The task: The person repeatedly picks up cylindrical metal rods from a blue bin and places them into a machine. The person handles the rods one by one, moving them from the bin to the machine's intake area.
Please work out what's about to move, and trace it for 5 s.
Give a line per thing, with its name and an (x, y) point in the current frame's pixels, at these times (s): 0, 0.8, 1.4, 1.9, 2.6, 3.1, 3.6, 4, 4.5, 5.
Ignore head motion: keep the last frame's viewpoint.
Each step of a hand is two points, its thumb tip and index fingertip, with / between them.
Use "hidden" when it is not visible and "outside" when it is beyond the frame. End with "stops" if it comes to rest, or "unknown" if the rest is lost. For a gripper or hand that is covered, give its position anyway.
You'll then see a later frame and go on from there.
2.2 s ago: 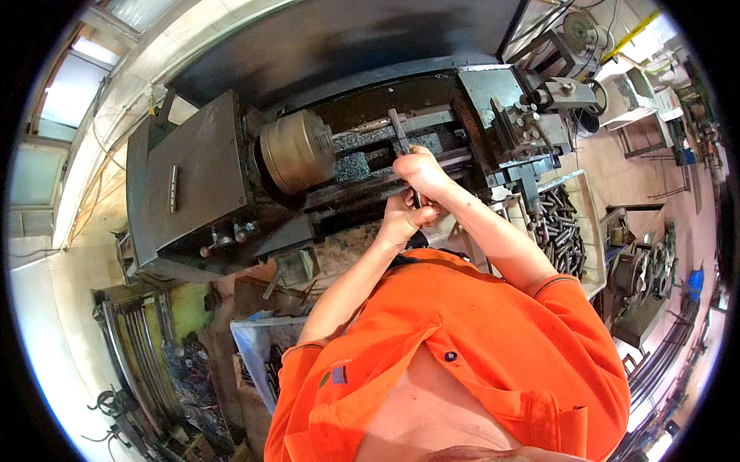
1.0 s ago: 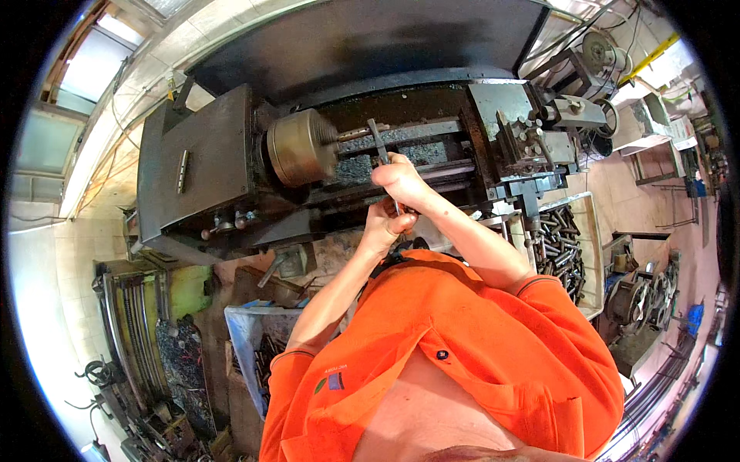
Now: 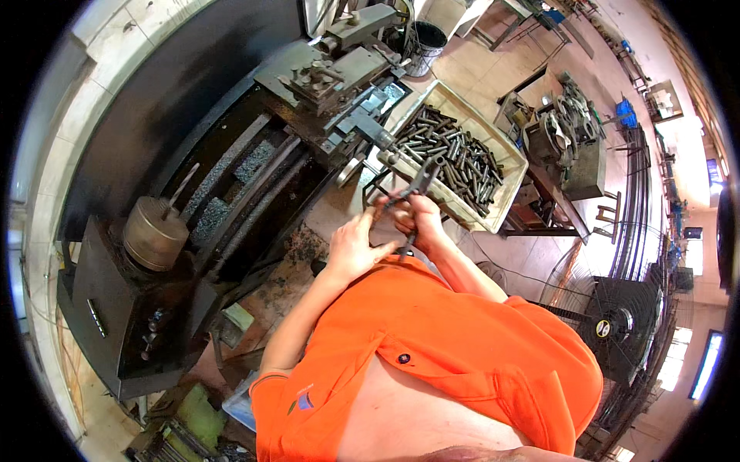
long metal pliers: (413, 196) (393, 226) (370, 253) (355, 259) (319, 300) (315, 285) (294, 198) (254, 156) (237, 160) (220, 185)
perforated cylindrical metal rod: hidden hidden hidden (291, 408) (287, 317) (284, 298) (257, 191) (223, 150) (207, 158) (189, 186)
left hand: (392, 245)/(367, 208) (323, 348)/(310, 347) (303, 401)/(303, 400) (289, 415)/(290, 413) (292, 329)/(282, 324) (282, 307)/(278, 301) (328, 269)/(310, 246) (305, 198)/(296, 185) (287, 194)/(287, 187) (273, 221)/(270, 216)
right hand: (407, 197)/(395, 194) (406, 203)/(387, 223) (373, 240)/(362, 252) (357, 253)/(348, 263) (342, 314)/(333, 308) (337, 307)/(335, 297) (299, 223)/(294, 216) (258, 178)/(260, 171) (241, 181)/(247, 174) (226, 207)/(231, 201)

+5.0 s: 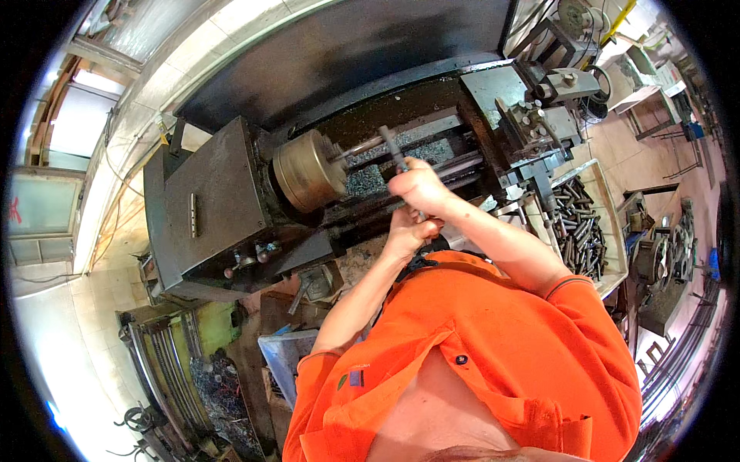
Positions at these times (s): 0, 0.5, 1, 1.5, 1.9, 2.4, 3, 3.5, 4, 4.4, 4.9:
long metal pliers: (399, 161) (408, 161) (410, 158) (406, 160) (408, 159) (401, 159) (392, 159) (396, 160) (400, 161) (458, 163) (546, 269)
perforated cylindrical metal rod: (367, 144) (377, 143) (380, 140) (375, 142) (376, 140) (369, 143) (363, 143) (364, 144) (369, 144) (440, 123) (582, 250)
left hand: (438, 223)/(433, 215) (444, 224)/(434, 218) (445, 224)/(440, 218) (441, 223)/(436, 218) (445, 220)/(437, 216) (438, 221)/(433, 216) (437, 218)/(431, 215) (440, 219)/(434, 214) (442, 221)/(435, 214) (476, 233)/(463, 213) (518, 288)/(519, 257)
right hand: (396, 184)/(399, 180) (405, 183)/(409, 164) (403, 186)/(408, 183) (397, 183)/(403, 180) (404, 183)/(406, 184) (395, 182)/(401, 180) (391, 179)/(397, 180) (394, 180)/(400, 177) (398, 185)/(404, 180) (448, 179)/(447, 168) (545, 268)/(541, 261)

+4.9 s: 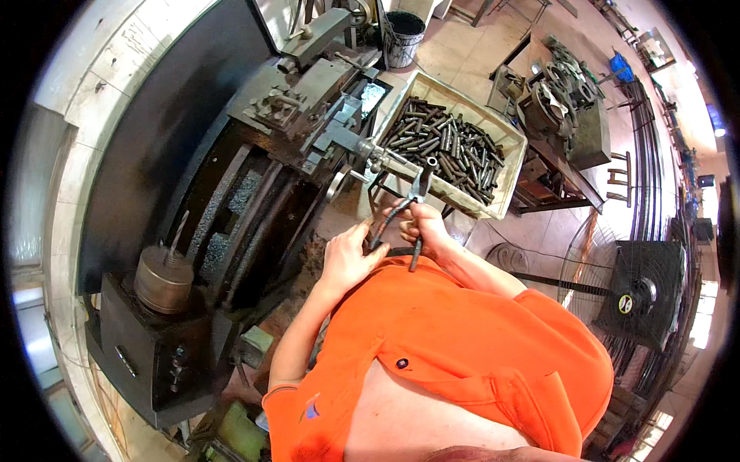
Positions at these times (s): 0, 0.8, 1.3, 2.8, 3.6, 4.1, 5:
long metal pliers: (407, 208) (391, 236) (356, 262) (308, 331) (319, 292) (266, 214) (221, 210)
perforated cylindrical metal rod: hidden hidden hidden (271, 352) (289, 304) (235, 210) (191, 213)
left hand: (387, 247)/(369, 220) (322, 351)/(328, 354) (330, 419)/(325, 418) (270, 375)/(270, 368) (282, 322)/(279, 314) (325, 259)/(306, 239) (267, 236)/(273, 228)
right hand: (408, 207)/(399, 204) (395, 216)/(383, 235) (355, 250)/(347, 264) (335, 339)/(331, 333) (335, 309)/(332, 303) (274, 233)/(271, 229) (231, 228)/(232, 218)

